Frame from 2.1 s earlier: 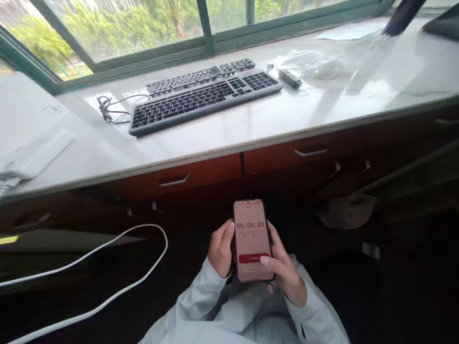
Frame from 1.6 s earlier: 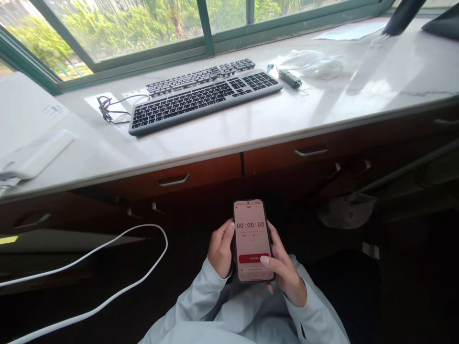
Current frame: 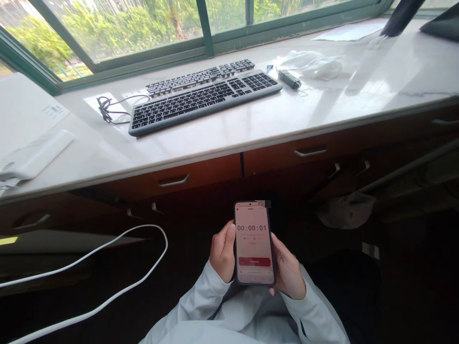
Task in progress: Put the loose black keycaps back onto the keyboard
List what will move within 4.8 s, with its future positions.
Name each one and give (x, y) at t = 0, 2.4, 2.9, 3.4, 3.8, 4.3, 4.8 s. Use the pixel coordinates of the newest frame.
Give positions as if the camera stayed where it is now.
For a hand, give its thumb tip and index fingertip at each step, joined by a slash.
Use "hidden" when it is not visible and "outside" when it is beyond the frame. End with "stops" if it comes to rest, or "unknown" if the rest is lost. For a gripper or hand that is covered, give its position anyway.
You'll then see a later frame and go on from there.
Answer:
black smartphone: (254, 243) hidden hidden (433, 55) (433, 26) stops

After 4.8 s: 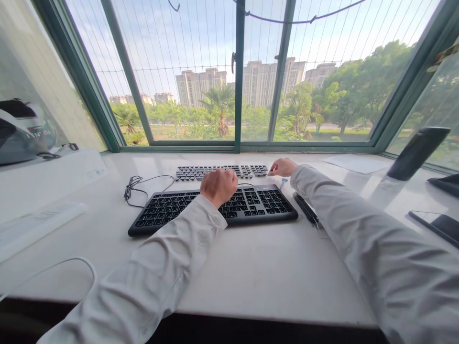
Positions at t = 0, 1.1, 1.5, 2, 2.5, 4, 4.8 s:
long black keycap: (270, 173) (283, 196) (278, 201) (279, 185) (284, 182) (279, 211) (276, 213)
left hand: (235, 175)/(230, 182) (246, 170)/(239, 177) (249, 180)/(243, 186) (251, 181)/(245, 188) (255, 186)/(249, 191) (270, 203)/(261, 205) (271, 206)/(262, 207)
right hand: (267, 175)/(271, 172) (282, 199)/(284, 199) (280, 203)/(278, 205) (282, 189)/(276, 184) (281, 190)/(276, 180) (281, 211)/(276, 211) (277, 211)/(275, 212)

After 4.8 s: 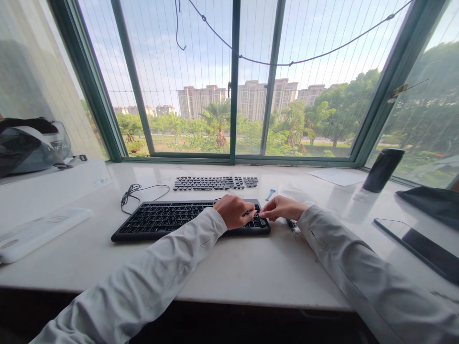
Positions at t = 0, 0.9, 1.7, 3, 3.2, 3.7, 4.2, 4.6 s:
long black keycap: (262, 219) (267, 211) (266, 207) (264, 202) (265, 209) (264, 217) stops
left hand: (256, 212)/(250, 214) (254, 222)/(261, 220) (253, 213)/(256, 209) (255, 189)/(258, 194) (254, 192)/(257, 198) (257, 198)/(258, 205) stops
right hand: (262, 217)/(261, 218) (267, 208)/(266, 209) (266, 205)/(265, 207) (269, 206)/(261, 201) (270, 216)/(264, 209) (266, 227)/(263, 218) stops

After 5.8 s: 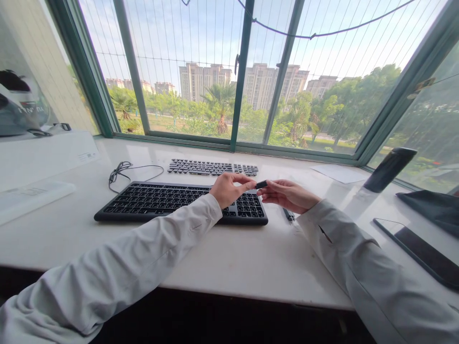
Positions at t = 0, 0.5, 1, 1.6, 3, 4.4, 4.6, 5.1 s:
long black keycap: (261, 184) (261, 184) (261, 183) (258, 187) (256, 191) (256, 190) (257, 189) (261, 201)
left hand: (257, 183)/(256, 184) (256, 183)/(257, 184) (257, 184)/(256, 182) (256, 185)/(256, 185) (257, 194)/(262, 186) (253, 189)/(255, 185) stops
right hand: (268, 182)/(261, 188) (265, 179)/(256, 190) (265, 180)/(255, 188) (263, 185)/(257, 187) (259, 190)/(256, 190) (262, 192)/(256, 186) (261, 194)/(256, 186) (261, 199)/(259, 197)

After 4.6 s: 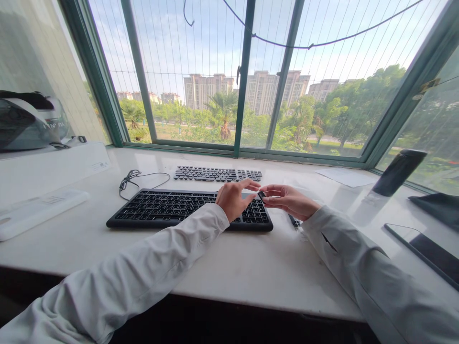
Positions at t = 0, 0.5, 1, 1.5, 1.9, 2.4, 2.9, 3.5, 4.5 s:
long black keycap: (262, 195) (265, 207) (266, 214) stops
left hand: (257, 194)/(260, 188) (255, 197)/(258, 195) (255, 200)/(259, 199) (255, 200)/(260, 200) (255, 201)/(259, 200) (255, 201)/(259, 200) (256, 202)/(259, 201) (255, 202)/(260, 202) (258, 207)/(264, 208)
right hand: (266, 200)/(260, 192) (265, 205)/(264, 202) (265, 212)/(264, 210) (267, 214)/(261, 211) (265, 214)/(260, 213) (264, 213)/(261, 212) (265, 219)/(262, 212) (268, 222)/(261, 214) (268, 223)/(263, 215)

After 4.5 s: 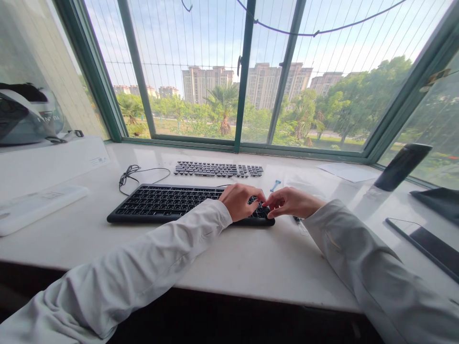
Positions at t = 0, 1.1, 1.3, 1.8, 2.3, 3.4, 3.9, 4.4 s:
left hand: (260, 202)/(266, 203) (259, 213)/(270, 215) (258, 213)/(270, 214) (259, 213)/(271, 215) (261, 215)/(272, 217) (270, 220)/(270, 216) stops
right hand: (270, 218)/(265, 210) (267, 209)/(263, 209) (268, 210)/(263, 209) (269, 210)/(264, 210) (267, 209)/(265, 209) stops

